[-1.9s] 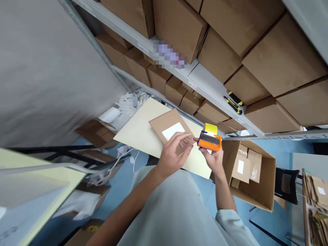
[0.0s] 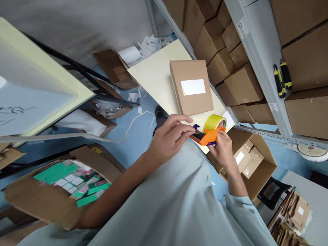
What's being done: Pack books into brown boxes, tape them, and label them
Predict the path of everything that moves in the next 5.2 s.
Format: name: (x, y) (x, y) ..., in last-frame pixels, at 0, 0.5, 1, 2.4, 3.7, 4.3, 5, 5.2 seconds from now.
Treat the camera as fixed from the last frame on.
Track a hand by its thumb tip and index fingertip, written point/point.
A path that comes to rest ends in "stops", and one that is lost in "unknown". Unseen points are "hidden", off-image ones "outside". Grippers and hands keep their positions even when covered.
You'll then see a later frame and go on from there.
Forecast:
orange and blue tape dispenser: (209, 132) (194, 135) (205, 134) (204, 135) (215, 114) (186, 121) (217, 138) (221, 128)
brown cardboard box with white label: (192, 87) (192, 87) (192, 87) (194, 88) hidden (195, 99) stops
left hand: (189, 130)/(193, 131) (176, 127)/(177, 129) (169, 110)/(169, 112) (189, 108)/(183, 98) unknown
right hand: (206, 140)/(208, 141) (193, 142)/(198, 141) (204, 139)/(208, 138) (200, 139)/(205, 139) (212, 118)/(215, 116) (189, 128)/(186, 125) (213, 142)/(216, 139) unknown

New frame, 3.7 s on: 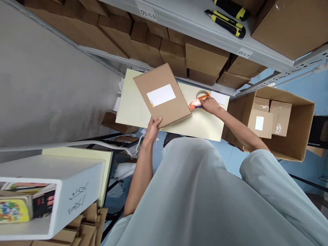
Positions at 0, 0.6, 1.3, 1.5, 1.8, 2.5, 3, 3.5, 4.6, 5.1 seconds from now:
orange and blue tape dispenser: (200, 101) (180, 126) (219, 120) (216, 108) (210, 91) (200, 97) (193, 122) (194, 125) (203, 113) (203, 107)
right hand: (199, 107)/(202, 103) (185, 129)/(183, 128) (216, 126)/(219, 121) unknown

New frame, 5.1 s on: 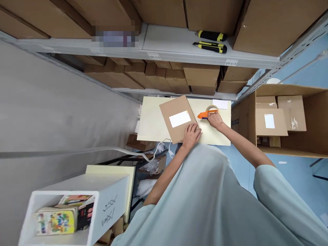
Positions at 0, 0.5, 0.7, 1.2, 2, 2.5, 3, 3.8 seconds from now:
orange and blue tape dispenser: (208, 113) (218, 116) (222, 117) (218, 112) (208, 90) (175, 41) (165, 35) (173, 48)
left hand: (201, 133)/(201, 130) (202, 132)/(202, 130) (202, 131)/(202, 130) (202, 131)/(201, 130) (202, 130)/(201, 125) (179, 61)/(177, 41) (170, 80)/(169, 65) (176, 134)/(164, 132)

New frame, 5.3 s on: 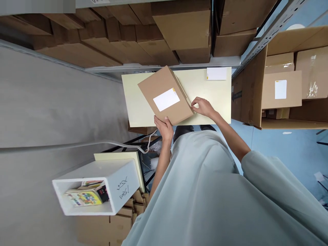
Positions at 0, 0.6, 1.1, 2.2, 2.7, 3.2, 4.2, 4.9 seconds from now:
left hand: (165, 117)/(155, 114) (165, 117)/(155, 115) (165, 116)/(157, 114) (166, 116)/(158, 114) (167, 115)/(158, 114) (154, 111)/(150, 111) (140, 89)/(148, 86) (151, 97)/(147, 91)

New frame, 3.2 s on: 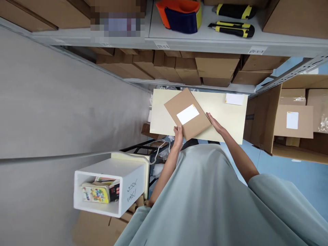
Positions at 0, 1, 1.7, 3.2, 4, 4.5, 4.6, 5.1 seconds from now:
brown cardboard box with white label: (188, 113) (189, 115) (192, 109) stops
white adhesive label: (235, 99) (235, 99) (235, 99) (241, 101) (251, 117) (243, 107) (230, 107) (185, 119)
left hand: (178, 124)/(173, 122) (173, 106)/(177, 103) (179, 112)/(175, 106) (230, 110)/(234, 101) (233, 110)/(236, 103) (246, 114)/(242, 111) (234, 112)/(231, 114) (171, 118)/(176, 122)
right hand: (209, 112)/(206, 112) (201, 126)/(208, 121) (213, 109)/(217, 105) (249, 103)/(246, 105) (255, 119)/(252, 122) (239, 116)/(237, 114) (226, 116)/(224, 114) (186, 120)/(190, 121)

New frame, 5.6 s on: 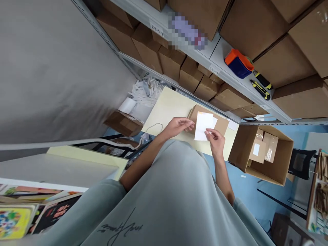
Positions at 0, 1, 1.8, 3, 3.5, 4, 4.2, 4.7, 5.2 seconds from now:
white adhesive label: (204, 126) (223, 125) (219, 132) (201, 130) (201, 133) (213, 139) (216, 136) (231, 140) (238, 144)
left hand: (195, 123)/(194, 126) (210, 140)/(208, 139) (213, 142)/(212, 143) (154, 107)/(153, 112) unknown
right hand: (206, 131)/(205, 130) (223, 132)/(221, 130) (221, 137)/(219, 132) (215, 135)/(213, 138) (210, 137)/(208, 140) (219, 143)/(217, 145) (223, 143)/(220, 145) (234, 144)/(230, 146) (240, 146)/(237, 148)

